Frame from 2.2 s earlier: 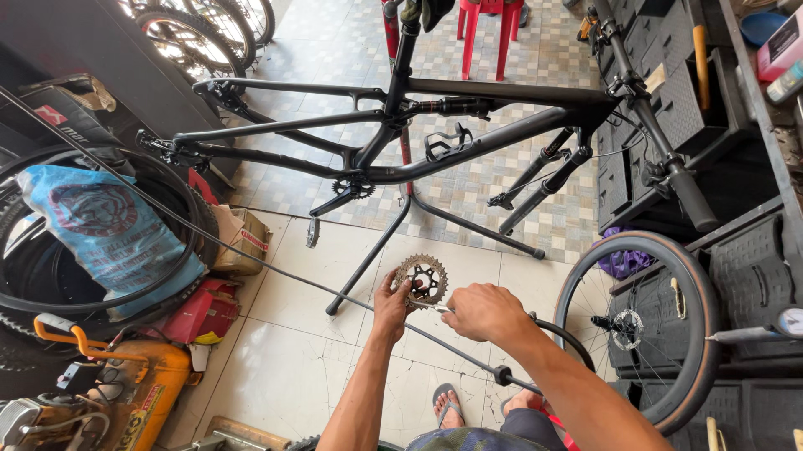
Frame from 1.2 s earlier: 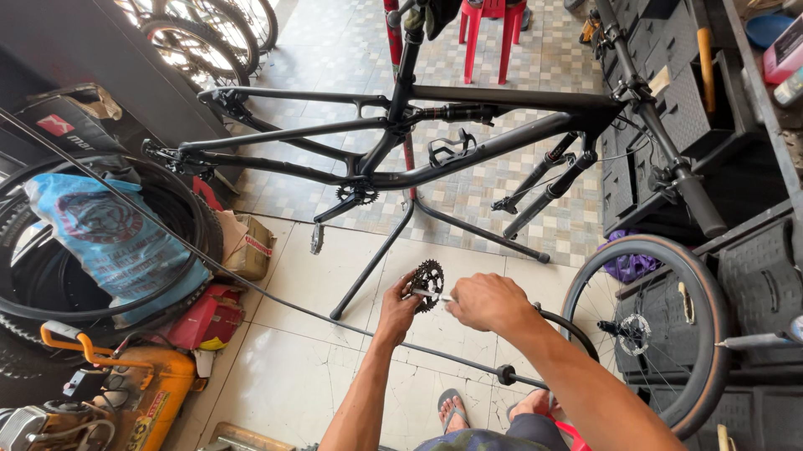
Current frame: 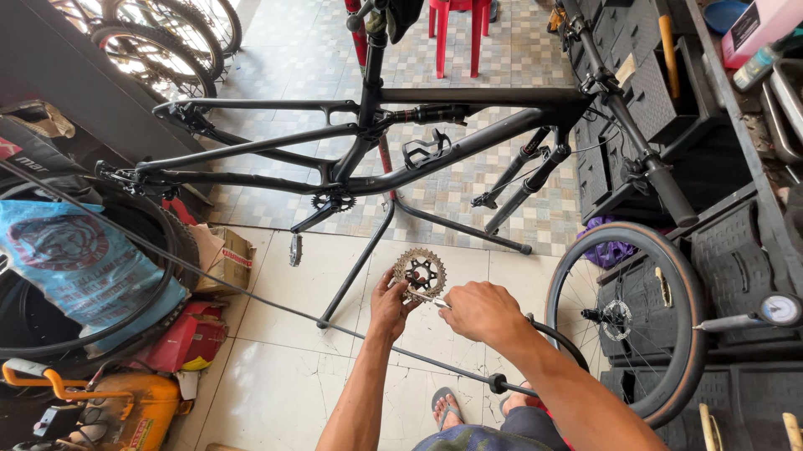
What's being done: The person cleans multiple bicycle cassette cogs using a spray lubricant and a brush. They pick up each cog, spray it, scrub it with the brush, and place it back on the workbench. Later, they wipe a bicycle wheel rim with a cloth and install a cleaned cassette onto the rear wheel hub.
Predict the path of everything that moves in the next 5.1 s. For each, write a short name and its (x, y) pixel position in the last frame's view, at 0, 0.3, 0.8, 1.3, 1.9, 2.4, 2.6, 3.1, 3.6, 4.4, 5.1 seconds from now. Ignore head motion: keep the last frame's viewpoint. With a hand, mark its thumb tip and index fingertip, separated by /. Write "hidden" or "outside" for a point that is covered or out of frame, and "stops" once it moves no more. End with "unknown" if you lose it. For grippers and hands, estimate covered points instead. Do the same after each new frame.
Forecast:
silver cassette cog cluster: (419, 273) (425, 275) (527, 314) (690, 306) (670, 250) outside outside outside outside stops
air blow gun with hose: (438, 302) (472, 310) (646, 338) (717, 270) (723, 253) (788, 247) stops
left hand: (405, 283)/(401, 265) (411, 283)/(407, 265) (501, 315)/(502, 297) (638, 311)/(644, 293) (616, 263)/(620, 241) (778, 307)/outside outside outside outside outside outside
right hand: (443, 314)/(456, 314) (474, 322)/(489, 326) (641, 354)/(652, 347) (695, 272)/(691, 275) (698, 255)/(700, 265) outside outside outside outside unknown

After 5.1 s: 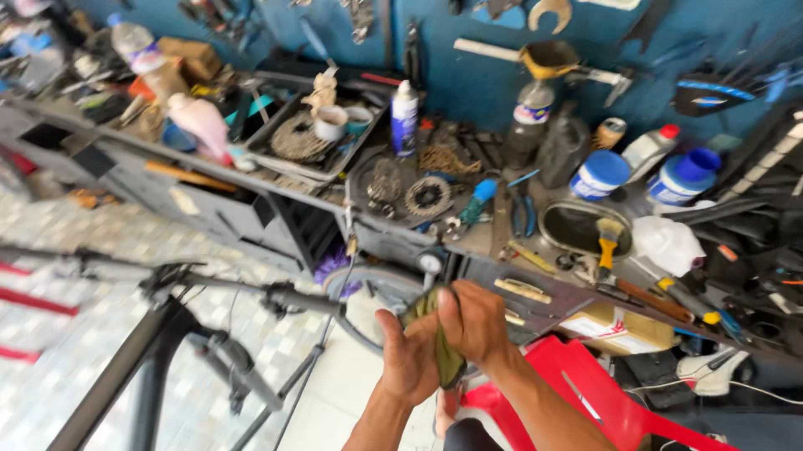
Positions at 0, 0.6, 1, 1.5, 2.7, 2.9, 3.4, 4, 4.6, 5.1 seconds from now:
olive green and black cloth: (439, 332) (379, 396) (398, 404) (396, 408) (420, 343) (391, 391) (408, 350) (412, 388) (450, 352) (415, 366)
left hand: (375, 316)/(471, 317) (360, 370)/(411, 355) (414, 388)/(408, 350) (320, 412)/(412, 386) (283, 438)/(389, 392) (315, 422)/(419, 389) outside/(408, 409) (422, 434)/(432, 414) (426, 422)/(427, 402) (420, 413)/(421, 391)
right hand: (442, 295)/(449, 308) (362, 433)/(374, 392) (411, 353)/(398, 382) (387, 420)/(394, 396) (453, 314)/(419, 329) (406, 362)/(409, 352) (425, 357)/(409, 349) (384, 407)/(397, 399) (392, 368)/(417, 379) (425, 361)/(425, 367)

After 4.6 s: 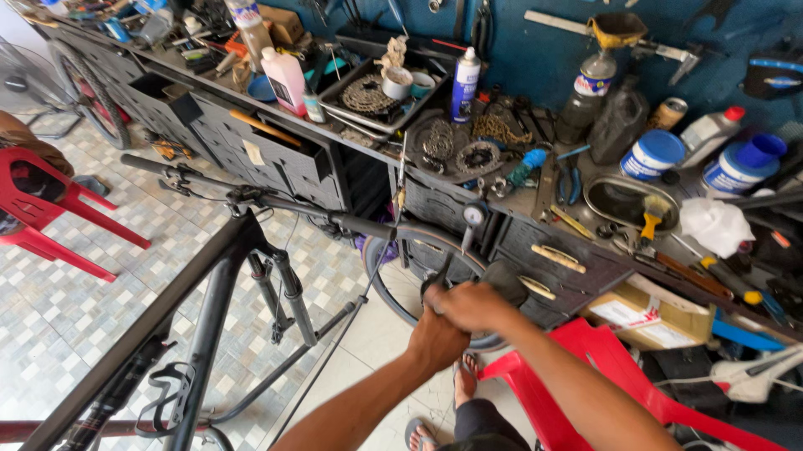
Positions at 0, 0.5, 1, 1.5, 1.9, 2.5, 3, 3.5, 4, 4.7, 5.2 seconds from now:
olive green and black cloth: (489, 288) (455, 298) (454, 338) (477, 280) (453, 319) (534, 343) (587, 318) (712, 278) stops
black bicycle wheel with tan-wall tire: (434, 283) (434, 283) (434, 283) (434, 283) (434, 283) (434, 283) (434, 283) (434, 283) (434, 283) (424, 283) (408, 296)
left hand: (460, 345)/(462, 330) (455, 338)/(457, 322) (463, 375)/(474, 360) (380, 297)/(454, 292) (495, 306)/(498, 298) (507, 332)/(525, 331) (503, 278)/(575, 301) (425, 350)/(435, 352) (374, 384)/(400, 399) (393, 386)/(389, 390) (425, 445)/outside
right hand: (436, 292)/(455, 310) (467, 290)/(464, 300) (453, 345)/(455, 315) (516, 251)/(480, 261) (471, 295)/(467, 300) (522, 316)/(513, 293) (597, 261)/(604, 263) (637, 248)/(677, 223) (498, 330)/(503, 311) (460, 301)/(465, 266) (434, 305)/(440, 300)

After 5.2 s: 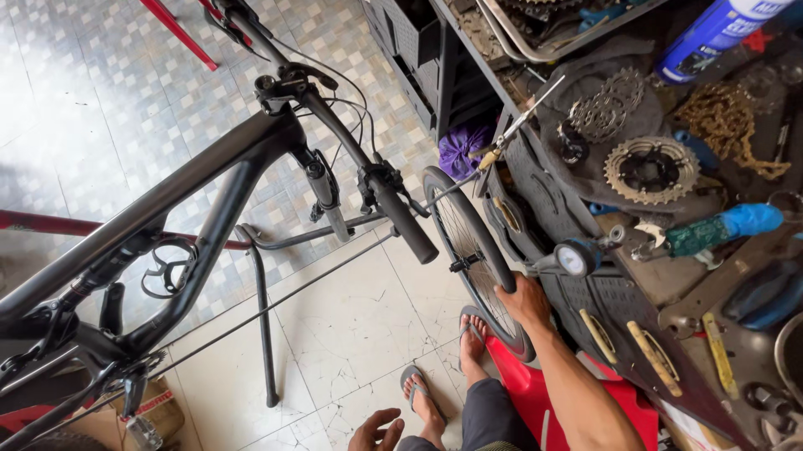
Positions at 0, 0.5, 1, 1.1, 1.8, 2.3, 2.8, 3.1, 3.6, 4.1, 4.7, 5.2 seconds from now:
black bicycle wheel with tan-wall tire: (474, 261) (463, 287) (464, 424) outside outside outside (337, 319) (337, 242) (388, 186) (388, 186) (388, 187) (390, 212)
left hand: (400, 419)/(395, 411) (348, 447)/(345, 440) (328, 447)/(333, 428) (332, 448)/(337, 427) outside outside/(372, 431) (421, 344)/(414, 331) (439, 293)/(433, 287) (444, 255)/(440, 255) (422, 238)/(418, 242) (432, 232)/(430, 241) (439, 257)/(433, 263)
right hand: (497, 287)/(508, 282) (482, 297)/(491, 277) (498, 425)/(518, 382) outside/(518, 419) outside outside (801, 411)/(752, 427) (630, 438)/(616, 445) outside outside outside outside

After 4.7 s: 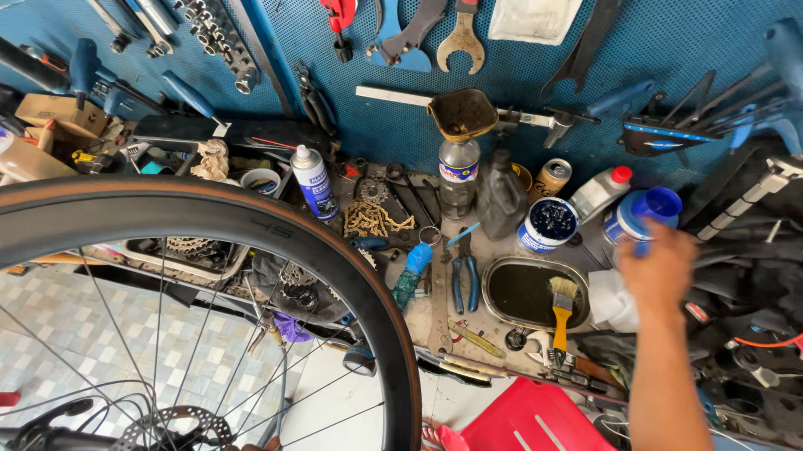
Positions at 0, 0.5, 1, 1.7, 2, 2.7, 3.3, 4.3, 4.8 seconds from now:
black bicycle wheel with tan-wall tire: (176, 428) outside outside outside outside outside outside outside outside
blue grease tub lid: (642, 246) (634, 267) hidden hidden hidden hidden hidden hidden hidden
left hand: (240, 426)/(247, 433) (248, 444)/outside (274, 440)/(270, 448) outside outside outside outside outside outside
right hand: (629, 242)/(648, 226) (517, 247)/(541, 224) unknown

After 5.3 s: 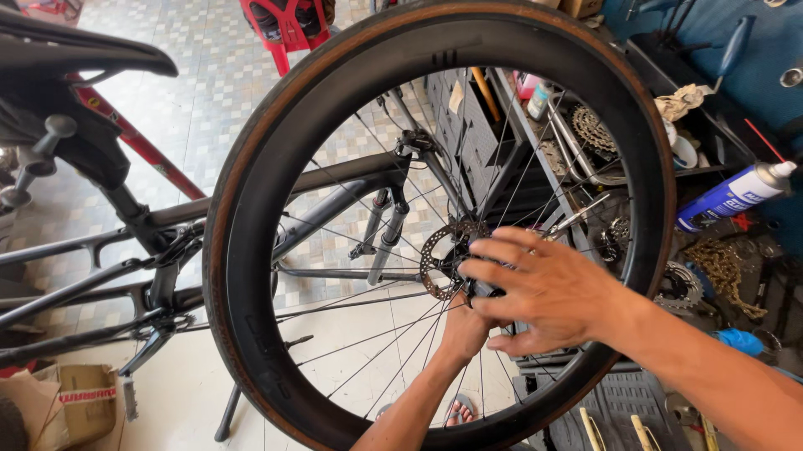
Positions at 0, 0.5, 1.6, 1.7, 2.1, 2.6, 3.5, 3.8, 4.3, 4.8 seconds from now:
silver cassette cog cluster: (678, 284) (678, 284) (678, 284) (675, 285) (673, 270) (691, 252) (557, 258) (553, 260) (543, 263) (541, 269)
black bicycle wheel with tan-wall tire: (457, 258) (455, 260) (430, 262) (433, 262) (435, 260) (438, 261) (449, 264) stops
left hand: (502, 310)/(497, 299) (506, 308)/(498, 302) (465, 295)/(453, 308) (467, 295)/(455, 308) (471, 295)/(458, 308) (479, 295)/(465, 301) (494, 304)/(474, 305) (492, 304)/(474, 306) stops
right hand: (492, 343)/(490, 305) (516, 341)/(494, 286) (734, 298)/(729, 273) (715, 310)/(706, 286) (704, 283)/(710, 273) (736, 283)/(730, 270) (605, 282)/(601, 268) (599, 284)/(599, 268) (583, 291)/(585, 269) (573, 296)/(580, 261)

